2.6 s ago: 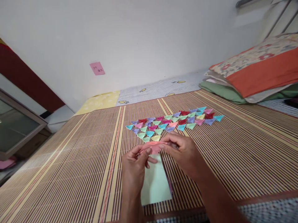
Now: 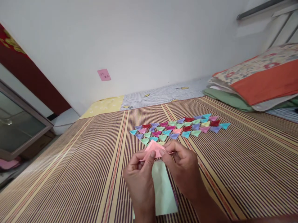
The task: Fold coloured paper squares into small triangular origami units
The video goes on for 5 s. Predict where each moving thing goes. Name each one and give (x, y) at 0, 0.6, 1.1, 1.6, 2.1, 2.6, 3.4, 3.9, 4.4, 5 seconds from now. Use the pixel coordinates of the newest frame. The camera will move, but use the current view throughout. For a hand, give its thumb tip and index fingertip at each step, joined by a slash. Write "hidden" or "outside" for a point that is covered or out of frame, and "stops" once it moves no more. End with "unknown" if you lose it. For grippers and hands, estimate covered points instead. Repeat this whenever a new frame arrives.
pink origami paper square: (154, 149) (154, 151) (154, 152) (154, 153) (156, 155) (159, 153) (164, 150) (161, 152) (162, 153) (160, 162)
left hand: (155, 151)/(151, 154) (154, 152)/(149, 157) (153, 152)/(149, 158) (153, 152)/(147, 158) (158, 152)/(146, 148) (156, 151)/(148, 145) (158, 154)/(154, 150) (156, 154)/(150, 154) (145, 152)/(145, 147) (154, 153)/(156, 155)
right hand: (162, 150)/(167, 159) (162, 150)/(168, 161) (162, 150)/(167, 162) (159, 150)/(164, 159) (161, 147)/(161, 154) (162, 146)/(163, 152) (169, 142)/(169, 148) (167, 146)/(168, 152) (167, 147)/(169, 153) (163, 157)/(166, 164)

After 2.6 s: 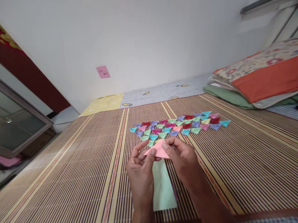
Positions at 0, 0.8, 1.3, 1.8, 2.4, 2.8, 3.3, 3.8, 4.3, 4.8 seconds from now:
pink origami paper square: (158, 150) (164, 146) (161, 149) (162, 150) (160, 159) (160, 162) (163, 157) (163, 159) (158, 152) (158, 153)
left hand: (155, 148)/(147, 142) (158, 151)/(154, 147) (156, 151)/(150, 151) (144, 148)/(145, 144) (153, 150)/(155, 152) (156, 154)/(157, 161) (162, 154)/(161, 158) (164, 154)/(162, 156) (154, 148)/(152, 150) (155, 150)/(152, 152)
right hand: (162, 143)/(162, 149) (169, 139)/(169, 145) (167, 143)/(167, 148) (167, 144)/(168, 150) (163, 154)/(166, 161) (162, 155)/(165, 161) (162, 150)/(165, 157) (162, 151)/(164, 156) (160, 147)/(161, 152) (164, 142)/(162, 152)

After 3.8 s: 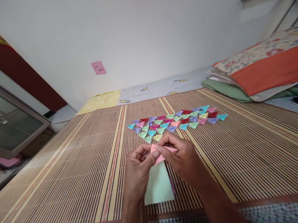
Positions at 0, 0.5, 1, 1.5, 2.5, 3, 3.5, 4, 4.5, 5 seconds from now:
pink origami paper square: (159, 154) (153, 147) (153, 148) (153, 147) (158, 152) (155, 150) (155, 151) (152, 150) (160, 155) (163, 153)
left hand: (160, 150)/(158, 152) (150, 144)/(148, 146) (151, 146)/(148, 148) (150, 144)/(148, 149) (158, 147)/(156, 152) (152, 145)/(151, 148) (152, 145)/(149, 148) (150, 144)/(147, 150) (155, 149)/(154, 155) (156, 146)/(157, 155)
right hand: (158, 146)/(159, 151) (156, 143)/(157, 148) (160, 138)/(158, 148) (163, 138)/(161, 139) (159, 143)/(161, 149) (155, 143)/(159, 140) (163, 135)/(167, 151) (154, 147)/(156, 156) (162, 139)/(172, 153) (158, 147)/(162, 151)

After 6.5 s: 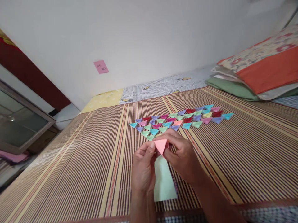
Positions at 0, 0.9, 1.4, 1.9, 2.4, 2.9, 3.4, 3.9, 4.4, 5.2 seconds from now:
pink origami paper square: (161, 146) (159, 153) (157, 147) (157, 149) (158, 151) (153, 148) (153, 146) (154, 144) (153, 147) (150, 148)
left hand: (157, 142)/(159, 146) (155, 141)/(155, 140) (150, 142)/(155, 143) (151, 142)/(153, 141) (153, 143)/(154, 148) (145, 140)/(146, 147) (146, 141)/(146, 148) (153, 142)/(150, 146) (150, 142)/(148, 147) (144, 140)/(145, 146)
right hand: (162, 146)/(154, 146) (160, 144)/(155, 149) (152, 148)/(155, 154) (154, 149)/(160, 154) (154, 149)/(159, 154) (151, 152)/(152, 159) (149, 153)/(156, 159) (152, 146)/(160, 158) (154, 141)/(156, 150) (153, 150)/(161, 161)

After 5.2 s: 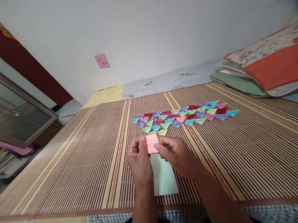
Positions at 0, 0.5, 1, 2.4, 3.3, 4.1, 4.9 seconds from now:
pink origami paper square: (152, 144) (152, 143) (153, 144) (160, 140) (160, 141) (160, 144) (158, 140)
left hand: (146, 135)/(147, 141) (145, 133)/(147, 142) (145, 134)/(148, 142) (152, 140)/(156, 137) (159, 146)/(158, 137) (155, 139)/(156, 145) (154, 139)/(153, 134)
right hand: (155, 145)/(163, 157) (157, 145)/(162, 154) (158, 146)/(166, 152) (170, 141)/(159, 138) (164, 143)/(158, 143) (160, 139)/(164, 146) (162, 137)/(163, 143)

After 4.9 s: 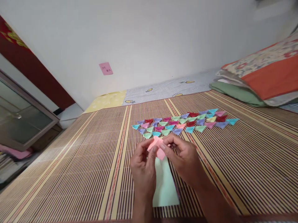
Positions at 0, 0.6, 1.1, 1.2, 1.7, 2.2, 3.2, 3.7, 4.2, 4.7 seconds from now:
pink origami paper square: (159, 147) (159, 147) (159, 149) (160, 150) (162, 151) (165, 155) (159, 151) (164, 153) (164, 153) (159, 150)
left hand: (155, 146)/(154, 141) (155, 146)/(153, 139) (156, 145)/(154, 140) (156, 145)/(154, 140) (157, 146)/(156, 141) (163, 147)/(164, 154) (155, 147)/(154, 154) (164, 148)/(162, 151) (163, 147)/(165, 154) (157, 147)/(158, 153)
right hand: (162, 145)/(163, 151) (162, 143)/(163, 150) (162, 144)/(164, 151) (162, 145)/(165, 151) (161, 144)/(162, 141) (162, 144)/(163, 152) (163, 142)/(170, 156) (163, 140)/(163, 147) (162, 142)/(163, 148) (161, 144)/(164, 155)

